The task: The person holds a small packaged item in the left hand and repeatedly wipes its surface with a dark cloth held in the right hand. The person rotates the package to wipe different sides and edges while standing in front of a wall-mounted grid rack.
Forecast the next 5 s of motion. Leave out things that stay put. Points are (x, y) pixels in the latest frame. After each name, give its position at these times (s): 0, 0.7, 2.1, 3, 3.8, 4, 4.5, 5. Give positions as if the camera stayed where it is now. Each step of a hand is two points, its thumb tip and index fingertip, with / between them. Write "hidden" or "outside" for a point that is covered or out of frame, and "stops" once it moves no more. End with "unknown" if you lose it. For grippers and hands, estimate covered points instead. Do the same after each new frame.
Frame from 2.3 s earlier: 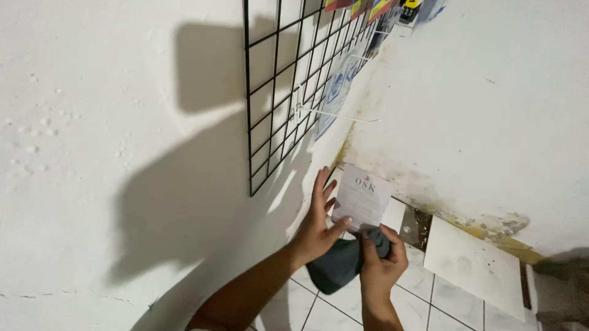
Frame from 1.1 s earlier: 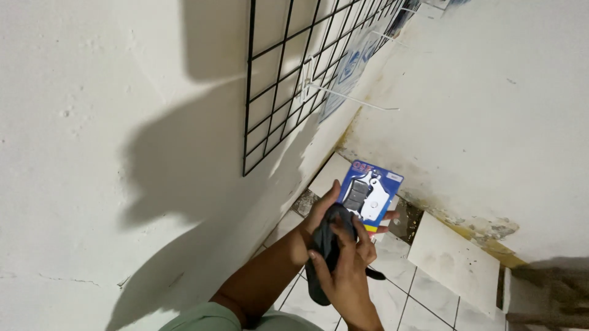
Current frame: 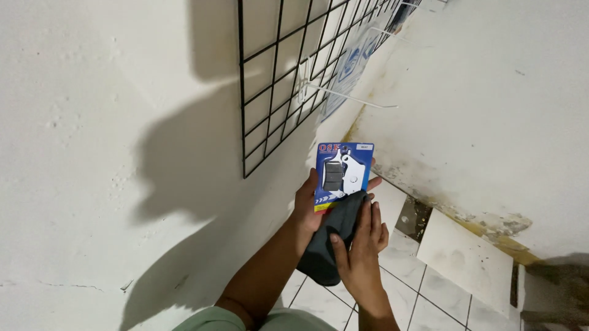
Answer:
blue brake pad package: (343, 177) (357, 190) (362, 193) (404, 208) (408, 218) (404, 215) (359, 207) (383, 187)
dark gray cloth with yellow side: (329, 241) (342, 247) (339, 249) (346, 261) (341, 272) (342, 266) (349, 258) (337, 244)
left hand: (316, 169)/(350, 161) (329, 183)/(353, 186) (331, 188)/(363, 195) (344, 211)/(369, 211) (340, 218)/(367, 216) (335, 216)/(362, 220) (334, 199)/(370, 202) (326, 174)/(370, 188)
right hand: (334, 236)/(365, 206) (349, 229)/(375, 202) (332, 239)/(360, 206) (341, 230)/(348, 200) (342, 238)/(350, 211) (338, 239)/(345, 210) (360, 232)/(385, 202) (327, 225)/(333, 198)

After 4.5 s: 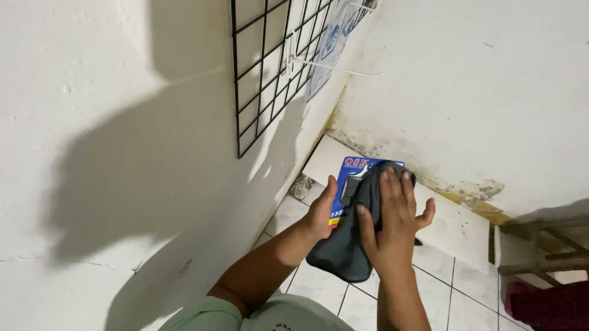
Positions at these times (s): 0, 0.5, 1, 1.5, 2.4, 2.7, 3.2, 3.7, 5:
blue brake pad package: (355, 184) (377, 162) (372, 144) (369, 132) (365, 147) (360, 147) (375, 144) (376, 146) (366, 154)
dark gray cloth with yellow side: (351, 232) (338, 220) (340, 219) (339, 219) (347, 211) (343, 211) (344, 212) (346, 206) (330, 228)
left hand: (330, 178)/(365, 178) (321, 153)/(365, 165) (332, 126)/(387, 125) (323, 104)/(386, 112) (331, 139)/(356, 136) (327, 137)/(353, 136) (338, 139)/(366, 143) (339, 137)/(369, 145) (327, 138)/(381, 138)
right hand: (359, 206)/(383, 175) (326, 202)/(331, 175) (332, 196)/(331, 170) (327, 190)/(322, 165) (365, 180)/(394, 149) (352, 177)/(380, 148) (342, 178)/(365, 146) (341, 184)/(364, 151) (337, 213)/(328, 188)

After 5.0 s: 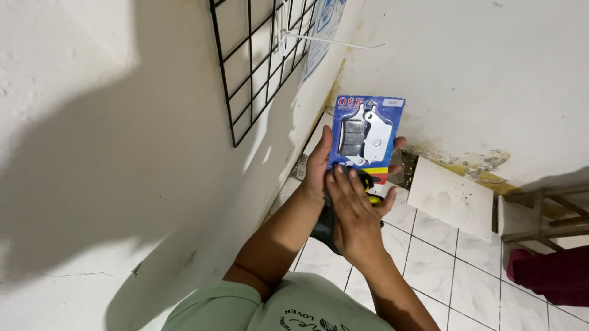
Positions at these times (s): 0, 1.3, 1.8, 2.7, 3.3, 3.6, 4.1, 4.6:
blue brake pad package: (364, 138) (365, 145) (371, 147) (358, 148) (373, 157) (361, 145) (375, 148) (369, 146)
dark gray cloth with yellow side: (329, 218) (372, 221) (345, 226) (376, 218) (369, 217) (353, 218) (354, 212) (345, 219)
left hand: (322, 123)/(380, 120) (325, 131)/(380, 121) (333, 139)/(385, 126) (313, 135)/(370, 120) (334, 143)/(378, 141) (325, 135)/(375, 122) (342, 148)/(374, 147) (336, 151)/(370, 150)
right hand: (336, 202)/(326, 176) (404, 203)/(418, 181) (363, 205)/(361, 181) (413, 198)/(424, 179) (396, 177)/(405, 149) (377, 199)/(378, 178) (348, 204)/(370, 171) (339, 204)/(362, 166)

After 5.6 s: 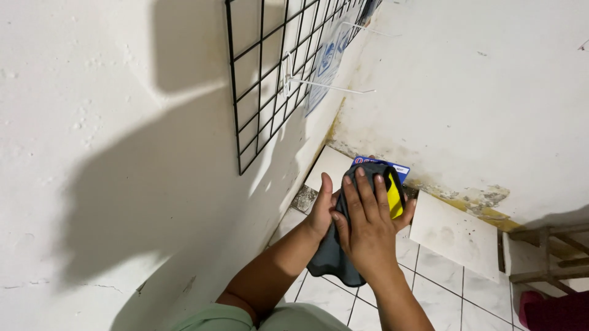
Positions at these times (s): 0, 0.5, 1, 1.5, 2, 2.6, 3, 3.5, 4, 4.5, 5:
blue brake pad package: (387, 169) (351, 173) (364, 186) (391, 177) (359, 182) (352, 167) (339, 173) (342, 188) (350, 193) (357, 181) (399, 175)
dark gray cloth with yellow side: (342, 234) (336, 252) (364, 245) (339, 246) (351, 237) (325, 253) (359, 233) (350, 234) (347, 250) (377, 243) (363, 225)
left hand: (320, 176)/(370, 184) (318, 162)/(367, 153) (332, 174)/(361, 172) (336, 185)/(363, 177) (331, 177)/(363, 177) (317, 154)/(368, 150) (299, 156)/(349, 143) (318, 177)/(346, 168) (325, 181)/(356, 167) (325, 170)/(369, 158) (344, 179)/(383, 182)
right hand: (333, 211)/(346, 179) (339, 239)/(336, 212) (396, 234)/(394, 208) (341, 211)/(342, 181) (366, 207)/(380, 171) (326, 232)/(327, 201) (404, 213)/(407, 190) (363, 208)/(369, 175) (367, 220)/(377, 188) (417, 234)/(433, 210) (355, 208)/(377, 174)

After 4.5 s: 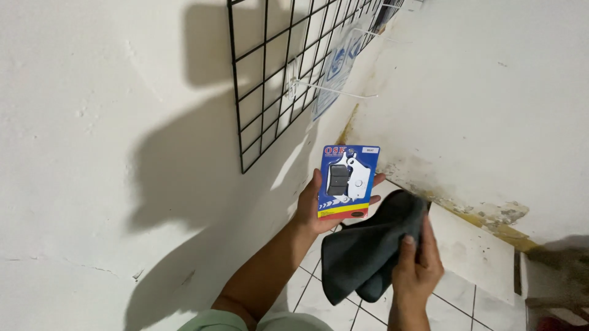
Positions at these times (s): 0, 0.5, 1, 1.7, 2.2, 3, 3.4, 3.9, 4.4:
blue brake pad package: (348, 182) (393, 178) (351, 173) (346, 170) (335, 171) (339, 179) (338, 175) (340, 179) (347, 185)
dark gray cloth with yellow side: (367, 246) (353, 227) (320, 211) (316, 231) (326, 240) (356, 233) (339, 220) (327, 240) (328, 241)
left hand: (315, 170)/(362, 160) (338, 181)/(378, 185) (309, 155)/(361, 151) (314, 157)/(356, 148) (306, 158)/(345, 145) (307, 163)/(349, 151) (309, 170)/(353, 159) (311, 179)/(338, 158) (317, 189)/(354, 165)
right hand: (408, 239)/(426, 215) (346, 210)/(370, 176) (316, 221)/(318, 192) (316, 234)/(317, 205) (338, 231)/(343, 203) (392, 218)/(404, 191) (331, 223)/(338, 197) (333, 225)/(340, 198) (336, 224)/(350, 193)

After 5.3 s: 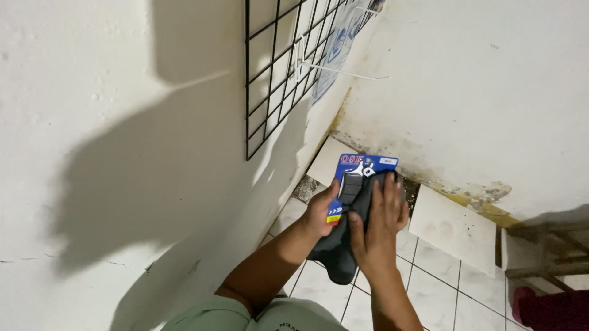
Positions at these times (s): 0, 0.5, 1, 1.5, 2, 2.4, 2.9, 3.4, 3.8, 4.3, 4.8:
blue brake pad package: (359, 184) (352, 180) (355, 188) (349, 187) (351, 178) (366, 186) (365, 170) (355, 164) (355, 164) (354, 170) (357, 174)
dark gray cloth with yellow side: (345, 237) (340, 247) (353, 245) (349, 247) (370, 259) (343, 256) (340, 241) (342, 241) (332, 237) (374, 197) (352, 230)
left hand: (336, 183)/(359, 180) (324, 167)/(358, 159) (327, 177)/(362, 177) (323, 172)/(353, 170) (313, 161)/(363, 152) (330, 171)/(376, 158) (334, 153)/(378, 145) (322, 146)/(372, 142) (329, 152)/(370, 142) (324, 149)/(359, 143) (325, 151)/(374, 162)
right hand: (354, 213)/(376, 182) (356, 235)/(361, 208) (375, 219)/(377, 202) (372, 220)/(372, 198) (376, 235)/(375, 224) (351, 227)/(344, 211) (358, 217)/(350, 199) (361, 209)/(356, 195) (347, 211)/(334, 195) (372, 204)/(366, 186) (353, 196)/(339, 188)

